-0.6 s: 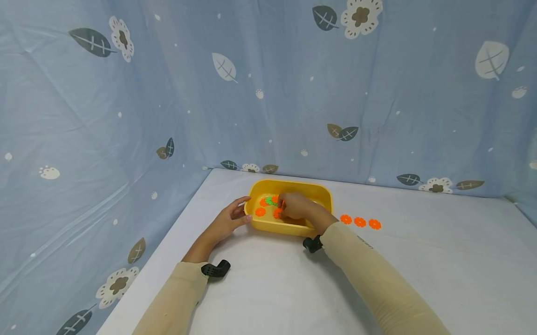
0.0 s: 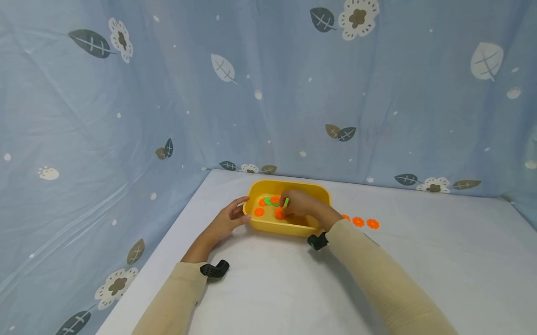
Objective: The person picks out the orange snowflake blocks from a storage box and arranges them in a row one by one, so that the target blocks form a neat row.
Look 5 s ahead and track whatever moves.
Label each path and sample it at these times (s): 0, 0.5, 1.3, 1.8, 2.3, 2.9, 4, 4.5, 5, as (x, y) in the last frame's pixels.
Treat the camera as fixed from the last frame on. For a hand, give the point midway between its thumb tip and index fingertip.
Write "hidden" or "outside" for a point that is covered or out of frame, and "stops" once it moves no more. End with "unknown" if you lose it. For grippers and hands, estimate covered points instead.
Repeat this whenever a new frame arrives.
orange snowflake block: (280, 213) (288, 209) (308, 198) (323, 193) (336, 199) (356, 203) (389, 216) (391, 224) (389, 225)
right hand: (280, 212) (289, 208) (308, 198) (324, 192) (337, 200) (358, 204) (392, 217) (395, 225) (394, 226)

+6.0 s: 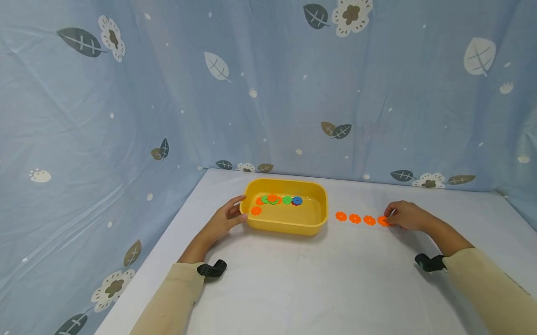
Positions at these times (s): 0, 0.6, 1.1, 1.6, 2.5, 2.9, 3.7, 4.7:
right hand: (388, 222) (388, 223) (389, 224) (381, 215) (342, 198) (316, 190) (285, 200) (280, 211)

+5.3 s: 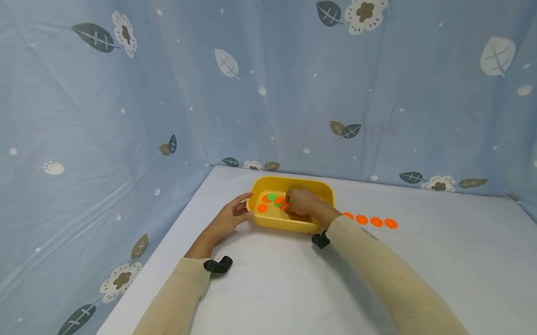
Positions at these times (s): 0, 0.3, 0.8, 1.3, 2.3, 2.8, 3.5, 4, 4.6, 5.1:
orange snowflake block: (285, 206) (285, 205) (290, 206) (289, 209) (298, 208) (309, 198) (330, 192) (351, 196) (374, 201) (391, 207)
right hand: (284, 208) (285, 208) (289, 207) (290, 210) (299, 207) (310, 199) (333, 190) (353, 195) (377, 201) (395, 208)

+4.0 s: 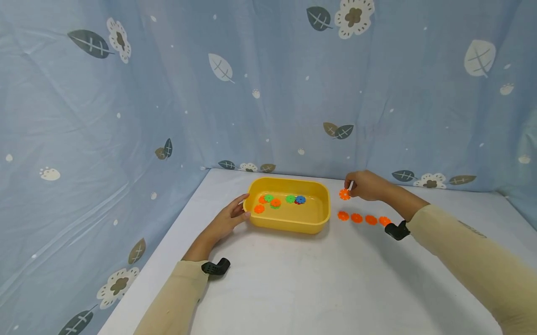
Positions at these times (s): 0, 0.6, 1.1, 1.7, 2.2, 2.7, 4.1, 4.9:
orange snowflake block: (345, 195) (367, 200) (384, 205) (398, 218) (404, 221) (402, 223) stops
right hand: (347, 194) (370, 200) (388, 206) (403, 219) (410, 222) (408, 224) (409, 227) (398, 213)

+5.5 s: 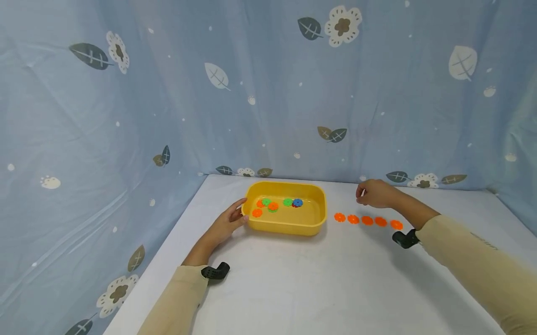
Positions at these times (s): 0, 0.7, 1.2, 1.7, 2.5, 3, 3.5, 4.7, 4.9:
orange snowflake block: (274, 206) (274, 206) (274, 206) (274, 206) (273, 208) (273, 210) (280, 209) (318, 194) (327, 196)
right hand: (357, 202) (309, 199) (287, 207) (275, 210) (271, 209) (273, 210) (279, 208) (319, 194) (329, 196)

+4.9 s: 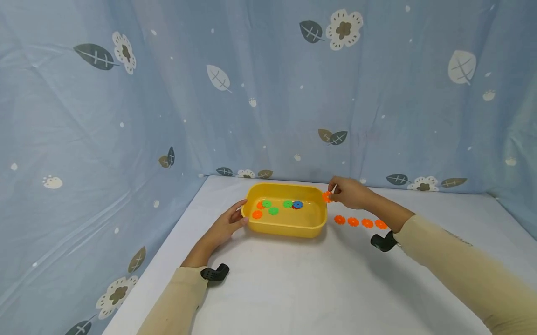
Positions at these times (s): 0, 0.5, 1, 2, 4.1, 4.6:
orange snowflake block: (327, 197) (357, 203) (378, 209) (411, 226) stops
right hand: (329, 197) (359, 204) (381, 209) (415, 227) (418, 229) (392, 213)

